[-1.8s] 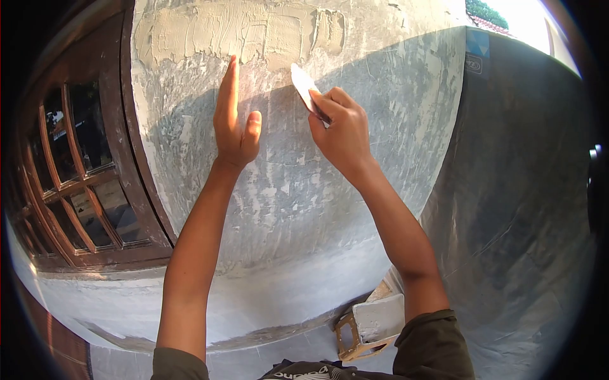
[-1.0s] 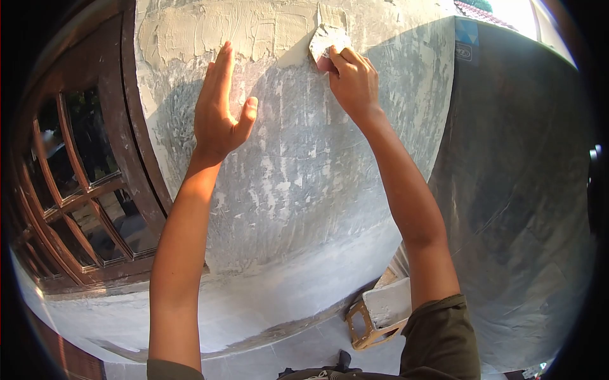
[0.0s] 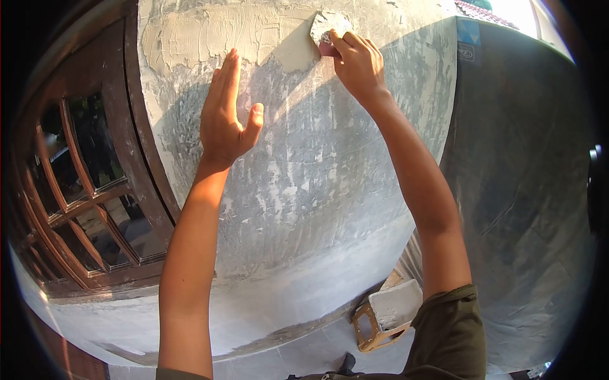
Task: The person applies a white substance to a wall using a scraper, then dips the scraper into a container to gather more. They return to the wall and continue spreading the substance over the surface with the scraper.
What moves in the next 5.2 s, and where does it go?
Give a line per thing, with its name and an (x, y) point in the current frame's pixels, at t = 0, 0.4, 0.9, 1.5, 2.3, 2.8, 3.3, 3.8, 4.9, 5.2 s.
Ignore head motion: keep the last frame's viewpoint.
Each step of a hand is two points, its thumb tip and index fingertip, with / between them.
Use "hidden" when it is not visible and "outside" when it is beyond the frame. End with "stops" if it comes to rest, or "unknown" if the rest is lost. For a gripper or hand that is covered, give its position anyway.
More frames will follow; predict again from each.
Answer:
plaster-coated pink scraper: (329, 32) (332, 66) (327, 32) (328, 65) (330, 40) (321, 79) (352, 34) (349, 61) (328, 101) (350, 32)
right hand: (337, 51)/(330, 35) (337, 83)/(332, 66) (333, 48)/(327, 32) (328, 91)/(324, 69) (330, 64)/(329, 43) (327, 99)/(319, 79) (354, 55)/(351, 37) (352, 80)/(347, 62) (330, 124)/(326, 103) (351, 50)/(348, 32)

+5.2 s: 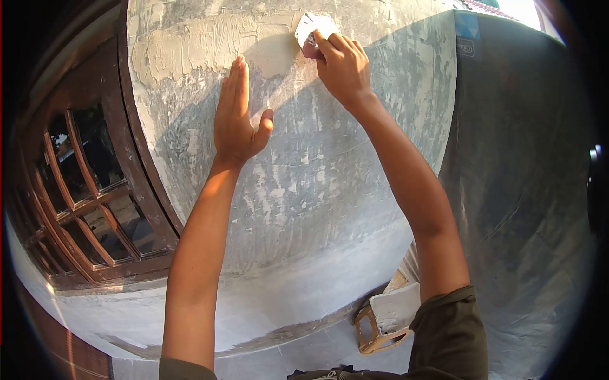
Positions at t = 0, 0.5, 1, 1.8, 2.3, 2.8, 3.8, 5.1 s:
plaster-coated pink scraper: (315, 34) (299, 105) (322, 68) (329, 42) (312, 51) (326, 57) (316, 98) (309, 62)
right hand: (318, 52)/(313, 34) (308, 127)/(297, 104) (327, 89)/(322, 69) (327, 58)/(327, 42) (315, 68)/(309, 51) (331, 78)/(324, 58) (321, 117)/(312, 99) (316, 80)/(308, 61)

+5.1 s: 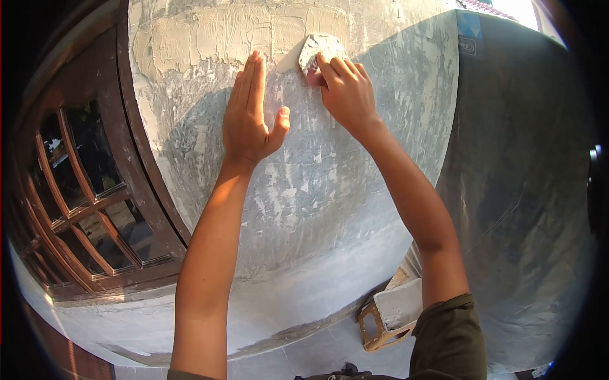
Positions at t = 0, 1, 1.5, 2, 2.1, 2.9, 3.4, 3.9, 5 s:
plaster-coated pink scraper: (320, 58) (325, 100) (341, 52) (344, 22) (341, 28) (338, 42) (338, 35) (344, 115) (457, 221)
left hand: (282, 105)/(260, 57) (283, 106)/(263, 56) (284, 106)/(263, 57) (284, 105)/(264, 56) (284, 105)/(263, 57) (284, 106)/(263, 57) (282, 106)/(264, 56) (282, 106)/(263, 57) (440, 223)/(432, 197)
right hand: (326, 76)/(319, 57) (333, 120)/(323, 96) (345, 70)/(339, 50) (347, 40)/(342, 21) (344, 43)/(338, 23) (338, 62)/(334, 38) (338, 55)/(335, 34) (344, 135)/(342, 115) (460, 224)/(457, 220)

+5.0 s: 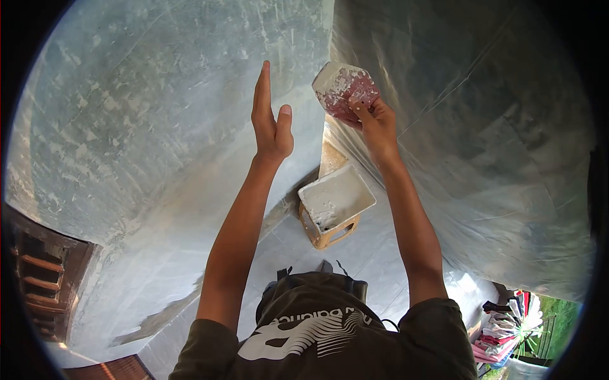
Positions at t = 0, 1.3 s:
plaster-coated pink scraper: (344, 93) (338, 208)
left hand: (289, 102)/(267, 64) (310, 188)/(305, 178)
right hand: (351, 98)/(347, 92) (341, 209)/(344, 205)

